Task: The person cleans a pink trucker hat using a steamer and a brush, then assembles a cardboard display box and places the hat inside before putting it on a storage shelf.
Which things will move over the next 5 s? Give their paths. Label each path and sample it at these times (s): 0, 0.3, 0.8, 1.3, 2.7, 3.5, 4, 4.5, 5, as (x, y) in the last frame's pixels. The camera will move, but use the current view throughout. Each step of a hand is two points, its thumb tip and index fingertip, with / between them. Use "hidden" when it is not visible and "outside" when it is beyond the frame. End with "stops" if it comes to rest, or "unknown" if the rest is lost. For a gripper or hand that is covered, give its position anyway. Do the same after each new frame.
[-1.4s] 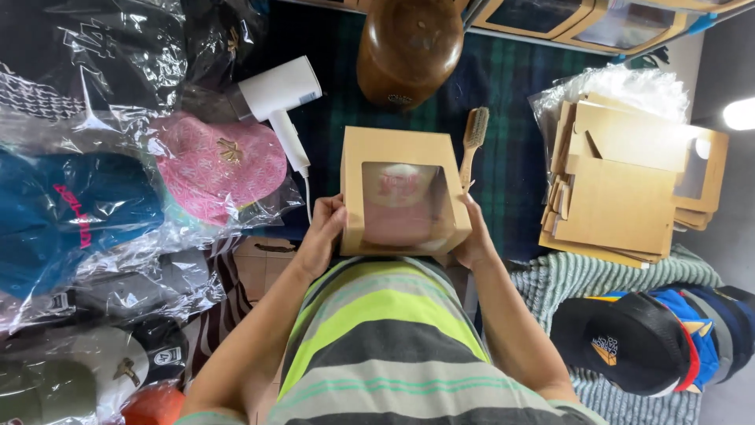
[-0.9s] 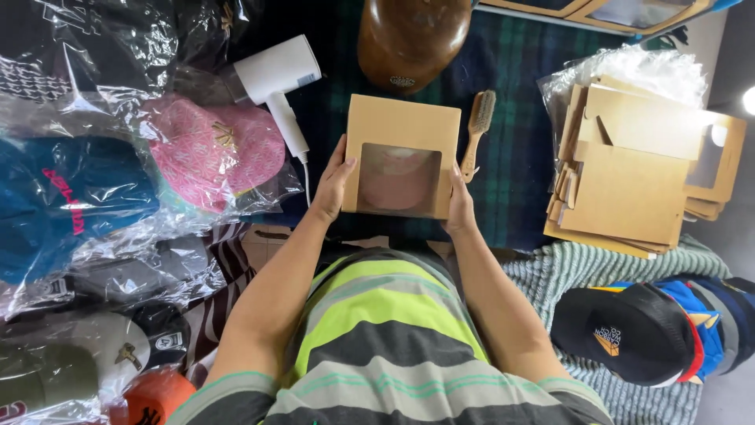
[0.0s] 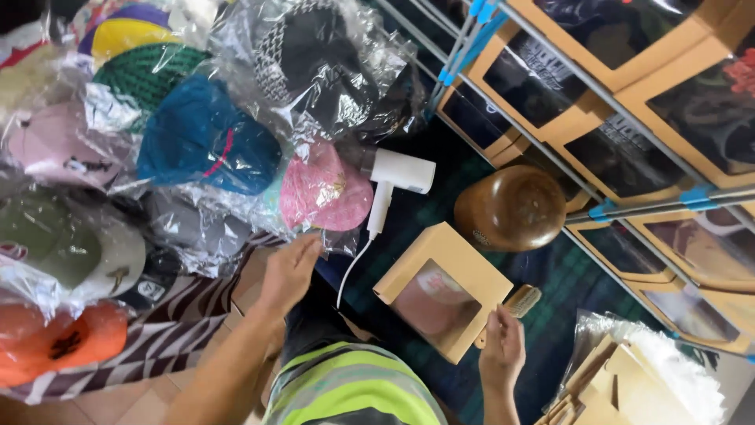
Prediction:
brown cardboard window box with pink trucker hat: (444, 292) (444, 292) (440, 290) (394, 246) outside outside outside outside outside
left hand: (318, 246)/(321, 237) (353, 243)/(354, 230) (385, 272)/(395, 254) (321, 256)/(344, 243) outside outside outside outside outside
right hand: (494, 318)/(497, 307) (510, 314)/(507, 313) (468, 332)/(474, 325) (407, 307)/(431, 253) (428, 17)/(403, 18) outside outside outside outside

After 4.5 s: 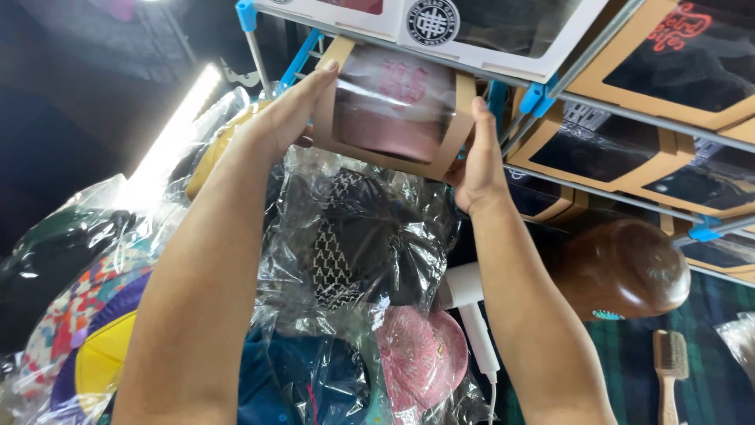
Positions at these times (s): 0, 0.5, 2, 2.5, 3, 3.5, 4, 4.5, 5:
brown cardboard window box with pink trucker hat: (393, 109) (389, 97) (437, 103) (442, 107) (448, 108) (451, 110) stops
left hand: (332, 64)/(347, 99) (331, 73)/(339, 81) (388, 62)/(387, 69) (409, 62)/(388, 77) (416, 65)/(395, 69) (419, 68)/(400, 71) (431, 74)/(414, 76) (430, 71)/(420, 76) (426, 71)/(416, 76)
right hand: (479, 101)/(452, 124) (463, 104)/(456, 103) (430, 161)/(493, 137) (427, 161)/(472, 129) (432, 159)/(472, 131) (430, 165)/(467, 136) (431, 168)/(473, 143) stops

